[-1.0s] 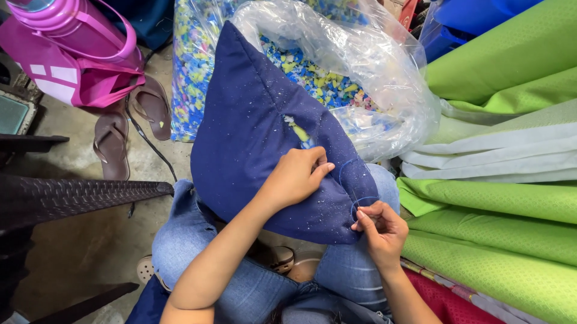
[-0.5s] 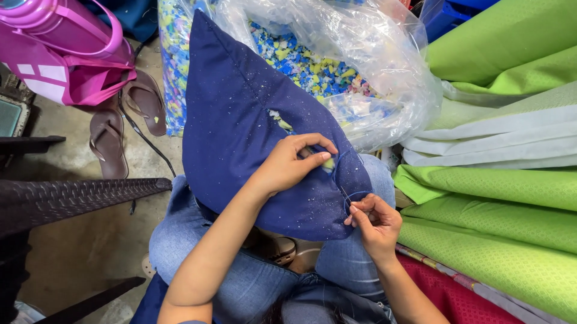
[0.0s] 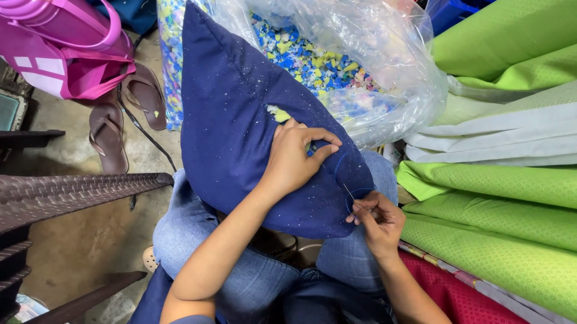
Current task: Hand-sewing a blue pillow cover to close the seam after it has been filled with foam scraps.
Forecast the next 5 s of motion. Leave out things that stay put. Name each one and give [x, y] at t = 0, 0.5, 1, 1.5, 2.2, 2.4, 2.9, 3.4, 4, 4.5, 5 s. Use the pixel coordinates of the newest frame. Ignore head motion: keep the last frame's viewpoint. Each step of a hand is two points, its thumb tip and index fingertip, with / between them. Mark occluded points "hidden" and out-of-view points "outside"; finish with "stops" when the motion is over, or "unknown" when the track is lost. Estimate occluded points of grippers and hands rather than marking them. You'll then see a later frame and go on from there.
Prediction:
navy blue stuffed pillow: [264, 140] [263, 140] [262, 141] [263, 139] [261, 158] [264, 158] [269, 153] [272, 154] [265, 161] [268, 146] [266, 149]
sewing needle with blue thread: [349, 193] [351, 193] [349, 192] [346, 192] [340, 191] [339, 190] [344, 189] [344, 188] [341, 191] [338, 187] [338, 177]
left hand: [335, 148]/[339, 145] [338, 164]/[343, 163] [335, 170]/[339, 164] [333, 170]/[337, 162] [334, 175]/[334, 166] [333, 173]/[334, 164] [344, 177]/[337, 159] [346, 177]/[337, 156] [345, 179]/[336, 158] [332, 171]/[330, 147] [337, 167]/[328, 147]
right hand: [355, 205]/[355, 203] [356, 206]/[358, 204] [354, 204]/[355, 204] [352, 205]/[353, 205] [346, 202]/[346, 202] [346, 202]/[345, 202] [349, 201]/[348, 198] [350, 201]/[347, 198] [344, 203]/[345, 201] [342, 200]/[341, 194] [344, 191]/[343, 187]

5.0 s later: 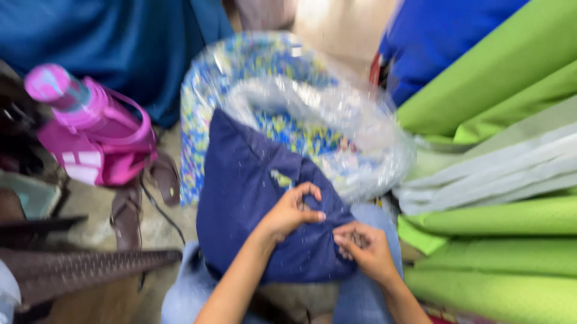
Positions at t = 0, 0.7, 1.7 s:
sewing needle with blue thread: [330, 227] [323, 207] [325, 212]
left hand: [327, 217]/[317, 201] [328, 195]/[319, 198] [325, 206]/[319, 193]
right hand: [336, 239]/[335, 235] [327, 206]/[320, 192] [390, 260]/[385, 240]

